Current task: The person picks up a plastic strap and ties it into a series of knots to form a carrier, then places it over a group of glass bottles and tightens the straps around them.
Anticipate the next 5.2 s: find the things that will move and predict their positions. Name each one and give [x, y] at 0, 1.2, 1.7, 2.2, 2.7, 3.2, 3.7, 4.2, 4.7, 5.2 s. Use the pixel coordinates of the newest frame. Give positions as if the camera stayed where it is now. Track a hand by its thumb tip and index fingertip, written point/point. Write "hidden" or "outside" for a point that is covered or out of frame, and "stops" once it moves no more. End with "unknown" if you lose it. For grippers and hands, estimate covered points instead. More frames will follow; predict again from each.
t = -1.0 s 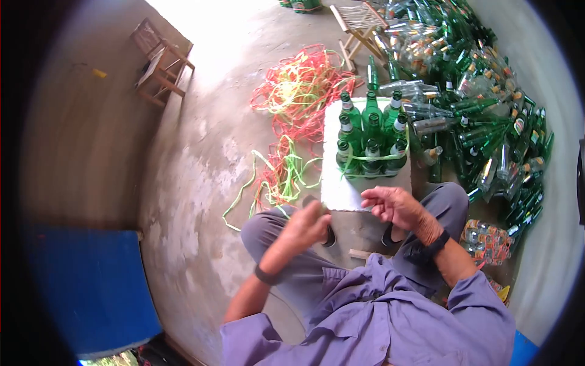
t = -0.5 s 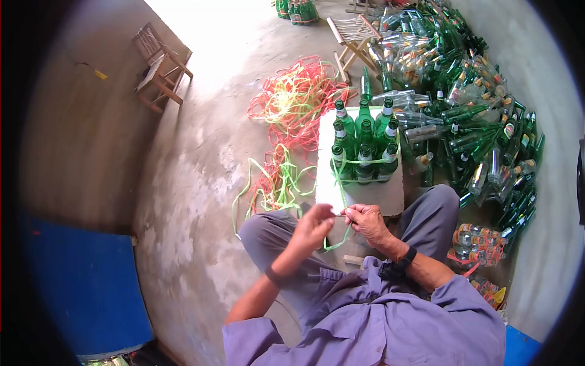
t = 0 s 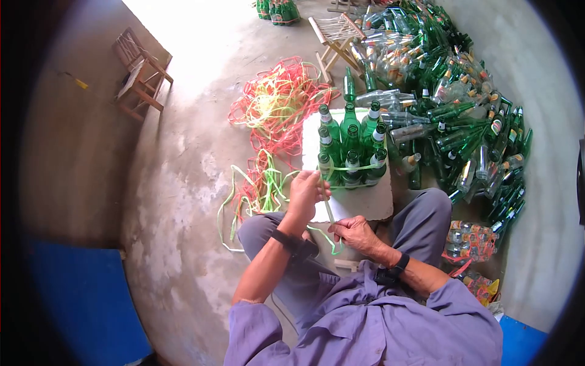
light green plastic strap: [323, 185] [315, 170] [320, 174] [315, 166] [313, 168] [315, 168] [313, 166] [315, 167] [319, 166] [324, 166]
left hand: [317, 171]/[317, 174] [318, 172]/[322, 177] [323, 184]/[321, 192] [314, 169]/[315, 174] [301, 156]/[306, 164] [304, 159]/[311, 167] [318, 165]/[319, 164] [324, 167]/[320, 163] [325, 169]/[317, 164] [332, 168]/[313, 168]
right hand: [332, 228]/[331, 236] [313, 161]/[320, 131] [316, 160]/[320, 131] [316, 155]/[320, 129] [316, 159]/[320, 129] [314, 158]/[319, 128] [313, 159]/[319, 129] [313, 161]/[320, 130] [313, 162]/[320, 129] [321, 144]/[325, 124]

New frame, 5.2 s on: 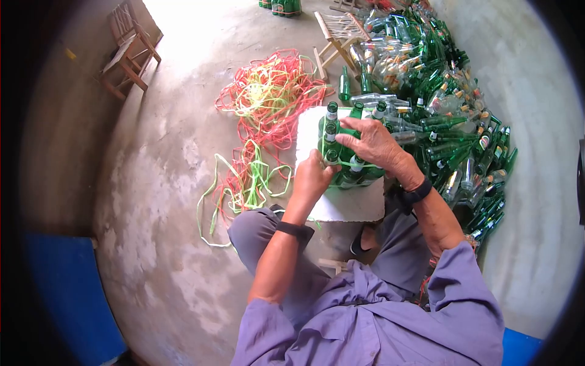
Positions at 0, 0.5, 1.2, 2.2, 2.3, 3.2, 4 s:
right hand: [338, 141]/[341, 121] [321, 131]/[337, 131] [317, 130]/[327, 134] [349, 117]/[364, 116] [371, 120]/[382, 118] [385, 128]/[385, 127] [394, 135]/[396, 131]

